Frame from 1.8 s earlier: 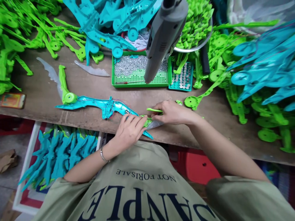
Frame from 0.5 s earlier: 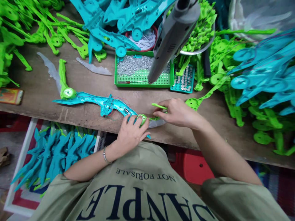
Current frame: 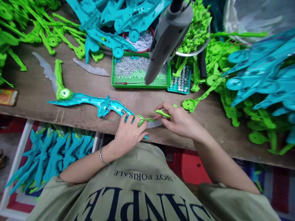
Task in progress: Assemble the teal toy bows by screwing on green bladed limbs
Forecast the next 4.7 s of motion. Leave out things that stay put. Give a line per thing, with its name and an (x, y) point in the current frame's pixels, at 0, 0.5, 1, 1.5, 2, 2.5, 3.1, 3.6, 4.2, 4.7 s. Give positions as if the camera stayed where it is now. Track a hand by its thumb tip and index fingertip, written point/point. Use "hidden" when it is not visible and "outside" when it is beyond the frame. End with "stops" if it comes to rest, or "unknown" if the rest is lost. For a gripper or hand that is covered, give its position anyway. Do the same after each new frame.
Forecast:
green plastic limb cover: (164, 114) (157, 108) (154, 109) (180, 107) (213, 120) (185, 115) (163, 112) (150, 113) (148, 112) (148, 115)
left hand: (145, 132)/(144, 122) (144, 132)/(145, 122) (146, 131)/(145, 122) (144, 133)/(144, 122) (143, 132)/(143, 120) (140, 131)/(142, 125) (147, 137)/(146, 123) stops
right hand: (160, 117)/(155, 113) (153, 116)/(152, 117) (153, 117)/(151, 118) (168, 106)/(166, 108) (202, 113)/(211, 109) unknown

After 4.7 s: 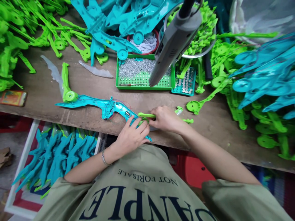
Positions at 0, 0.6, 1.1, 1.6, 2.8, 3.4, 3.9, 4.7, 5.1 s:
green plastic limb cover: (152, 116) (151, 116) (152, 116) (152, 116) (166, 133) (162, 118) stops
left hand: (149, 140)/(149, 127) (146, 138)/(142, 125) (144, 136)/(140, 125) (144, 136)/(140, 125) (149, 143)/(151, 132) (149, 128)/(152, 118) (150, 126)/(153, 116) (151, 129)/(156, 117) (151, 130)/(156, 117)
right hand: (150, 119)/(152, 120) (151, 119)/(151, 120) (151, 120)/(150, 121) (151, 120)/(150, 120) (184, 123)/(183, 119) (182, 107)/(182, 108) (179, 107)/(179, 106) (173, 107)/(179, 108) (174, 107)/(176, 110)

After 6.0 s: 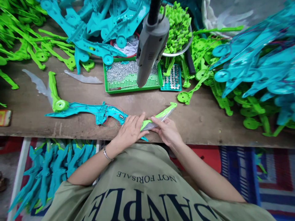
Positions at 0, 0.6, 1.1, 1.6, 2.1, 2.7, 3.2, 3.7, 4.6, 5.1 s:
left hand: (149, 133)/(146, 112) (145, 132)/(143, 114) (145, 132)/(144, 115) (145, 131)/(145, 115) (145, 132)/(145, 114) (144, 135)/(140, 115) (144, 134)/(140, 113) (143, 133)/(142, 115) (139, 132)/(145, 117) (143, 133)/(144, 115)

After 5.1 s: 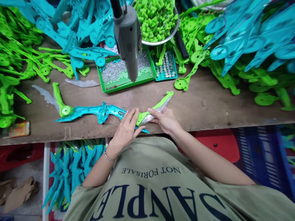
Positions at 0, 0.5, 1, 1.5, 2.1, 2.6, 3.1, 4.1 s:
teal toy bow with bladed limbs: (103, 112) (102, 113) (102, 114) (99, 111) (97, 110) (96, 110) (102, 111) (105, 110)
green plastic limb cover: (156, 107) (157, 107) (156, 107) (156, 110) (159, 108) (155, 107) (150, 105) (147, 104)
left hand: (143, 126)/(141, 108) (142, 125)/(141, 109) (141, 126)/(142, 110) (137, 124)/(136, 118) (138, 124)/(136, 116) (136, 123)/(134, 115) (131, 118)/(134, 116) (131, 109)/(131, 114)
right hand: (146, 108)/(151, 110) (147, 109)/(151, 110) (146, 111)/(151, 110) (146, 113)/(152, 110) (139, 119)/(144, 116) (133, 123)/(138, 119) (134, 134)/(136, 119) (136, 127)/(132, 114)

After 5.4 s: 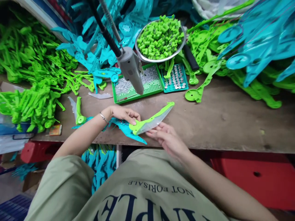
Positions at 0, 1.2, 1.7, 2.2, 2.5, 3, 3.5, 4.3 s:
teal toy bow with bladed limbs: (112, 122) (107, 123) (99, 122) (72, 131) (74, 130) (79, 129) (85, 128) (107, 124)
green plastic limb cover: (154, 117) (155, 119) (148, 115) (139, 114) (140, 115) (142, 114) (143, 114) (154, 117)
left hand: (136, 126)/(138, 127) (137, 140)/(142, 128) (127, 130)/(131, 122) (105, 130)/(109, 119) (107, 131)/(112, 120) (111, 131)/(115, 119) (115, 130)/(118, 119) (137, 131)/(142, 128)
right hand: (149, 130)/(148, 122) (162, 105)/(170, 103) (166, 100)/(166, 99) (163, 108)/(158, 99) (164, 111)/(161, 101) (164, 108)/(162, 99) (165, 107)/(164, 98) (164, 107)/(172, 97)

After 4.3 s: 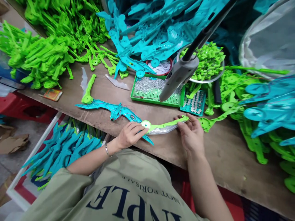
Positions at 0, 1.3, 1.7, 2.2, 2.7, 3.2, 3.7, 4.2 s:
green plastic limb cover: (165, 125) (160, 122) (160, 119) (158, 119) (158, 119) (158, 119) (151, 123) (146, 122)
grey hanging electric screwdriver: (180, 76) (169, 76) (181, 69) (177, 70) (177, 70) (178, 69) (159, 112) (156, 114)
left hand: (143, 131)/(149, 131) (142, 132)/(149, 128) (141, 130)/(147, 126) (141, 130)/(145, 121) (141, 129)/(145, 121) (141, 130)/(145, 120) (143, 131)/(145, 121) (142, 131)/(146, 123)
right hand: (178, 121)/(187, 115) (158, 93)/(172, 79) (168, 73)/(173, 71) (165, 76)/(169, 76) (164, 76)/(169, 75) (166, 76)/(171, 72) (152, 117)/(155, 113) (143, 125)/(147, 123)

